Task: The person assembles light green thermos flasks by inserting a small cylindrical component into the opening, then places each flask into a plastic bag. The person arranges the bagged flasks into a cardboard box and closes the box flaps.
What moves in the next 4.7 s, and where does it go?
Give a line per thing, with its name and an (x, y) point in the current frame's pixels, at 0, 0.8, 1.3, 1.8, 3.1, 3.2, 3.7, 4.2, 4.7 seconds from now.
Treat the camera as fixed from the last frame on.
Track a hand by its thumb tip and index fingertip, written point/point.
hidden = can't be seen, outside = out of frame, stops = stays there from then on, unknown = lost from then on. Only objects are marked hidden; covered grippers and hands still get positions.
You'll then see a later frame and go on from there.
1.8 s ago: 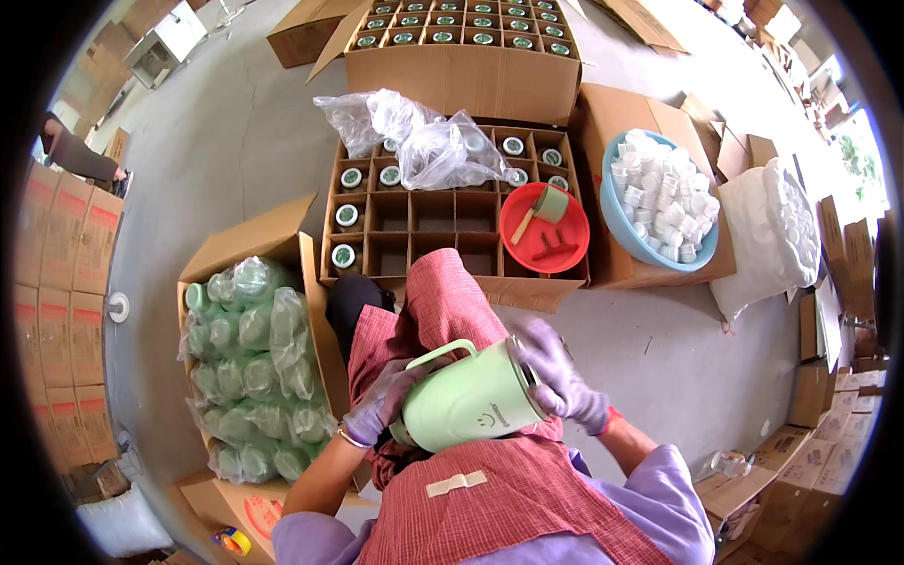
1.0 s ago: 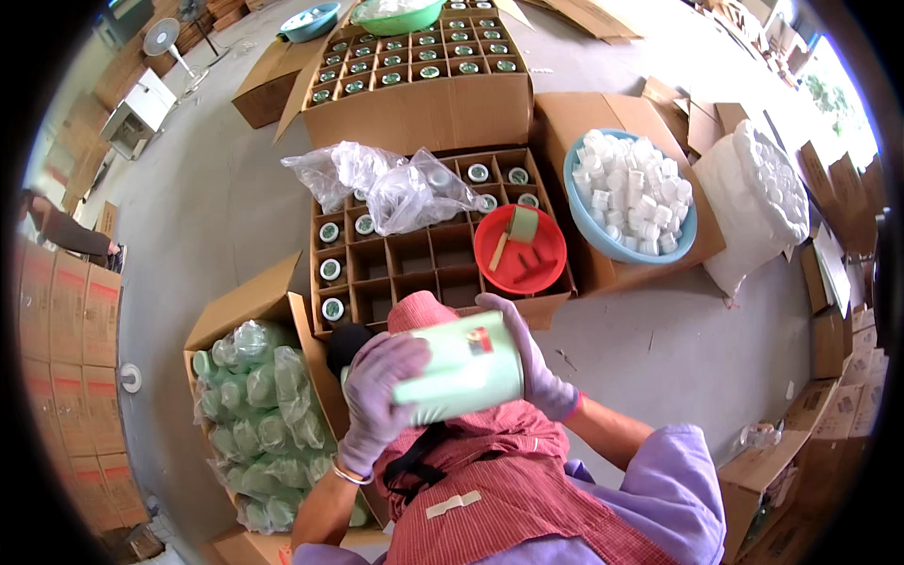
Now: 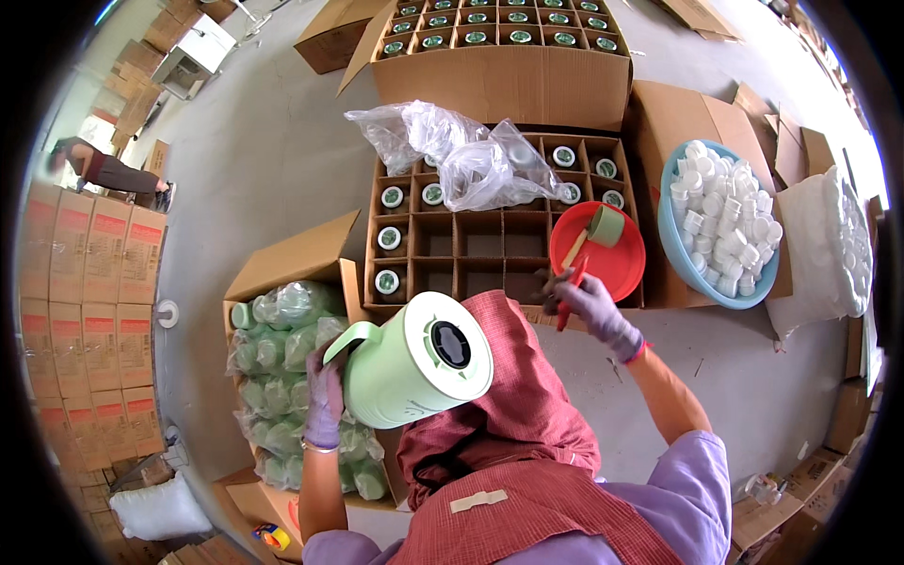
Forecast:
light green thermos flask: (410, 363) (420, 390) (462, 395) (444, 399) (338, 277) (340, 276) (336, 273) (379, 263) (392, 259)
red-handled pronged wrench: (568, 292) (509, 423) (531, 330) (607, 271) stops
light green cup lid: (606, 226) (606, 226) (606, 226) (606, 226) (606, 226) (606, 226) (606, 226) (606, 226) (579, 242)
left hand: (337, 353)/(339, 339) (360, 379)/(375, 361) (406, 406)/(400, 379) (396, 413)/(407, 392) (334, 339)/(347, 322) (336, 331)/(344, 315) (331, 322)/(343, 308) (364, 314)/(369, 304) (376, 310)/(386, 298)
right hand: (559, 292)/(552, 292) (513, 417)/(497, 408) (523, 328)/(526, 338) (630, 222)/(635, 212) (533, 287)/(529, 281) (523, 289)/(521, 284) (518, 304)/(524, 298) (475, 275)/(487, 227) (566, 213)/(596, 182)

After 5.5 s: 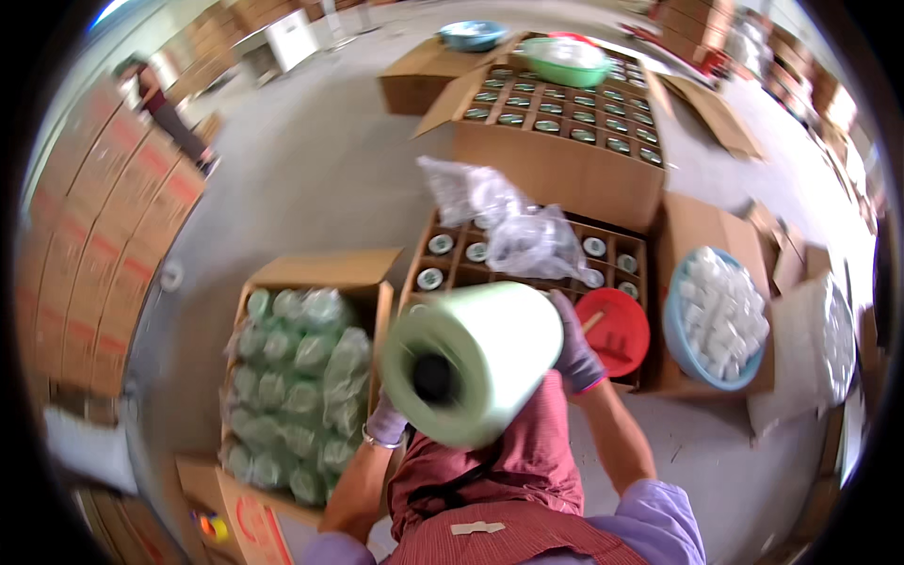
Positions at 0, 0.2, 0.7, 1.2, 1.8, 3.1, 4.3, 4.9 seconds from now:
light green thermos flask: (473, 360) (503, 410) (498, 441) (498, 441) (498, 441) (498, 438) (303, 340) (349, 309)
light green cup lid: (545, 333) (525, 338) (504, 387) (504, 387) (504, 387) (505, 394) hidden hidden
clear plastic bag: (537, 244) (537, 244) (537, 244) (537, 244) (537, 244) (513, 423) (298, 348) (352, 311)
left hand: (450, 368)/(455, 341) (462, 436)/(483, 410) (298, 314)/(298, 320) (366, 339)/(363, 333) (382, 333)/(380, 328) (411, 481)/(419, 471) (329, 360)/(326, 354) (361, 342)/(348, 338)
right hand: (562, 292)/(524, 288) (528, 331)/(505, 315) (516, 318)/(505, 313) (487, 345)/(478, 332) (508, 307)/(510, 296) (539, 504)/(533, 494) (380, 352)/(386, 352) (355, 324)/(350, 305)

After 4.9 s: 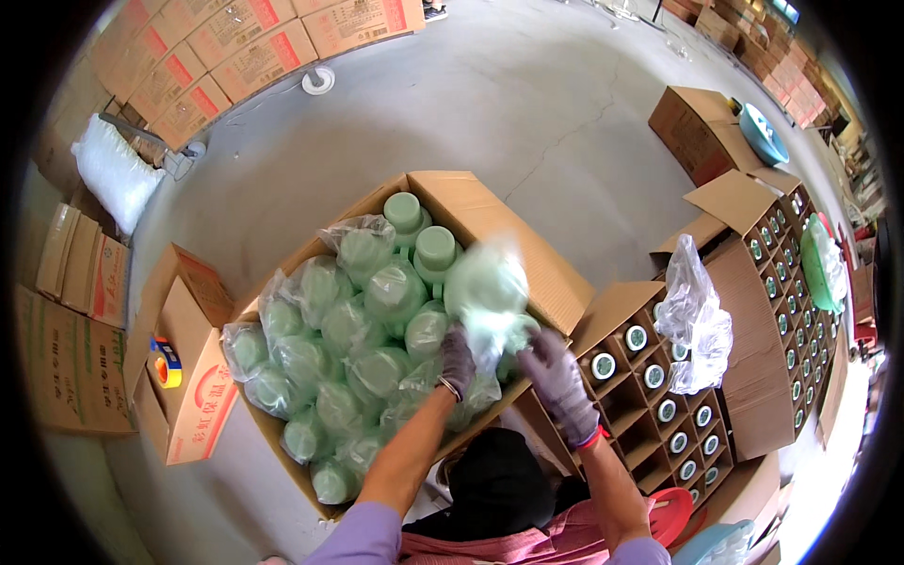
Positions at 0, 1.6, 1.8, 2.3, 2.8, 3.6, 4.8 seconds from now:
light green thermos flask: (487, 290) (524, 343) stops
light green thermos flask: (435, 257) outside outside outside outside (575, 514) (532, 497)
light green cup lid: (435, 246) outside outside (614, 544) (645, 533) (669, 523) (669, 523)
wooden-handled knife: (656, 507) (656, 507) (656, 507) (656, 507) (656, 507) hidden outside
clear plastic bag: (487, 294) (519, 336) stops
left hand: (473, 339)/(464, 322) (553, 527)/(583, 512) (568, 543)/(591, 521) outside/(600, 518) outside/(575, 529) outside/(615, 551) (515, 560)/(521, 562)
right hand: (510, 364)/(519, 333) outside outside outside/(643, 539) (653, 501)/(669, 499) outside outside

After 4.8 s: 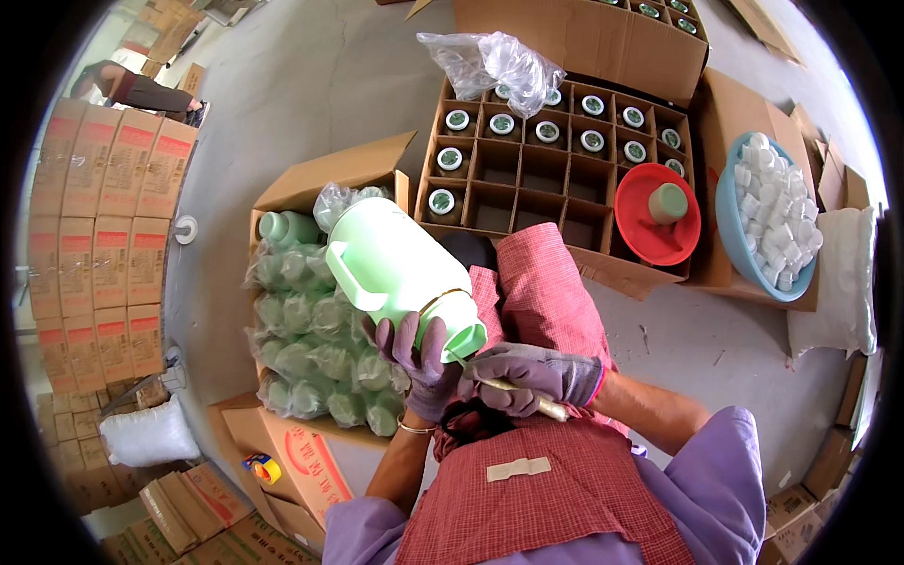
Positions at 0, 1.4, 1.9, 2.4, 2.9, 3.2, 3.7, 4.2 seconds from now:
light green thermos flask: (400, 271) (384, 250) (501, 272) (527, 324) (503, 339) (515, 342) stops
wooden-handled knife: (520, 393) (571, 279) (636, 212) stops
green thermos base cap with black center: hidden hidden hidden (517, 280) (486, 288) (501, 293) (469, 210) (480, 188)
left hand: (465, 334)/(436, 324) (434, 306)/(349, 269) (470, 295)/(452, 265) (465, 268)/(481, 241) (435, 265)/(470, 243) (411, 280)/(432, 248) (450, 230)/(448, 204) (480, 235)/(494, 201)
right hand: (474, 372)/(466, 401) (562, 280)/(560, 291) (555, 218)/(565, 180) (559, 285)/(561, 276) (488, 341)/(489, 313) (567, 285)/(563, 252) (498, 206)/(500, 153) (483, 198)/(471, 169)

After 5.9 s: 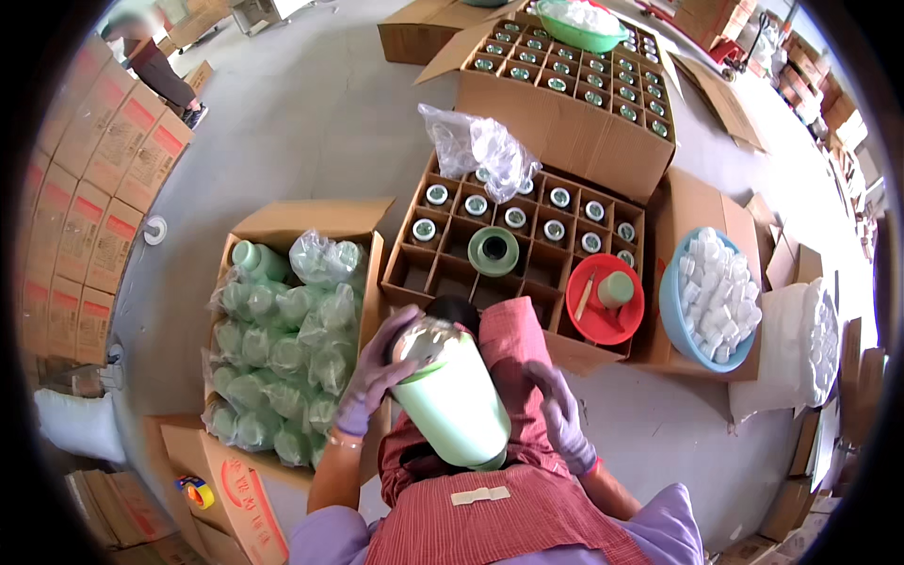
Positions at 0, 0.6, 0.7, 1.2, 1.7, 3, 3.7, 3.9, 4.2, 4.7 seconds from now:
light green thermos flask: (452, 395) (403, 410) (404, 407) (402, 374) (468, 394) (464, 406) (468, 406) (472, 416) (486, 419) (504, 447)
green thermos base cap with black center: (493, 250) (493, 250) (493, 250) (493, 250) (490, 249) (448, 258) (469, 363) (472, 382) (500, 383) (565, 441)
silver glass thermos liner: (428, 346) (448, 404) (447, 396) (459, 392) (471, 387) (465, 388) hidden hidden hidden hidden
left hand: (416, 359)/(416, 307) (366, 413)/(365, 396) (368, 406)/(368, 392) (349, 382)/(351, 369) (471, 379)/(455, 366) (421, 259)/(451, 238) (456, 416)/(475, 363) (474, 433)/(478, 370) (450, 381)/(457, 351) (482, 412)/(491, 400)
right hand: (547, 397)/(533, 364) (453, 449)/(443, 366) (449, 441)/(437, 356) (450, 409)/(469, 338) (502, 274)/(494, 257) (458, 285)/(465, 226) (481, 328)/(468, 312) (459, 364)/(442, 343) (502, 375)/(476, 348) (549, 406)/(542, 372)

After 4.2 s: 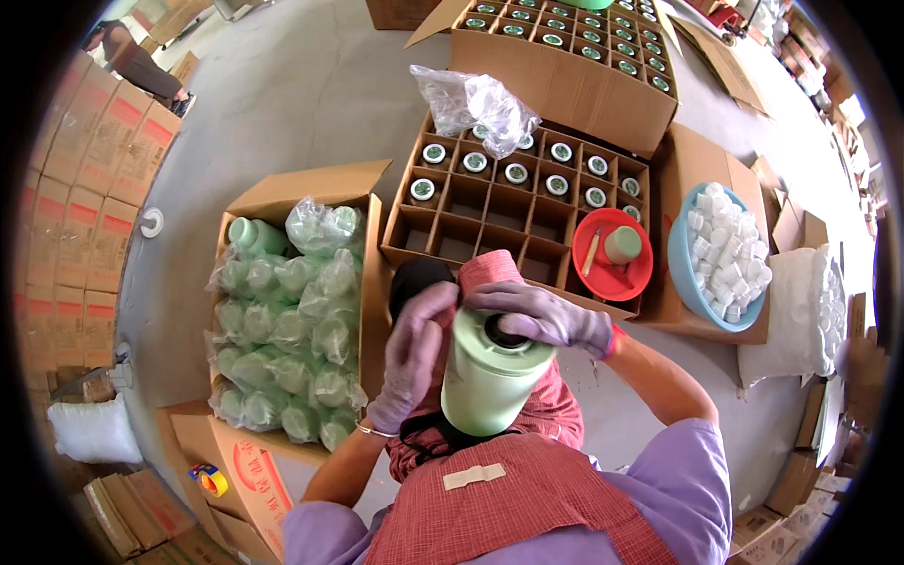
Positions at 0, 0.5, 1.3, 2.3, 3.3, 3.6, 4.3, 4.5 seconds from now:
light green thermos flask: (492, 374) (513, 405) (541, 344) (432, 314) (424, 328) (468, 310) (488, 353) (458, 273)
red-handled pronged wrench: (619, 271) (619, 271) (619, 271) (613, 284) (512, 340) (543, 291) (596, 286) (603, 285)
green thermos base cap with black center: (504, 333) (580, 397) (611, 355) (468, 304) (466, 321) (527, 306) (501, 294) hidden
left hand: (451, 336)/(458, 304) (489, 369)/(497, 356) (503, 338)/(522, 325) (355, 296)/(358, 281) (398, 291)/(398, 283) (397, 294)/(401, 282) (431, 363)/(421, 295) (426, 341)/(426, 312)
right hand: (506, 326)/(478, 300) (559, 358)/(549, 322) (597, 290)/(557, 286) (605, 272)/(601, 269) (506, 337)/(498, 324) (528, 282)/(521, 301) (600, 250)/(610, 231) (606, 245)/(615, 223)

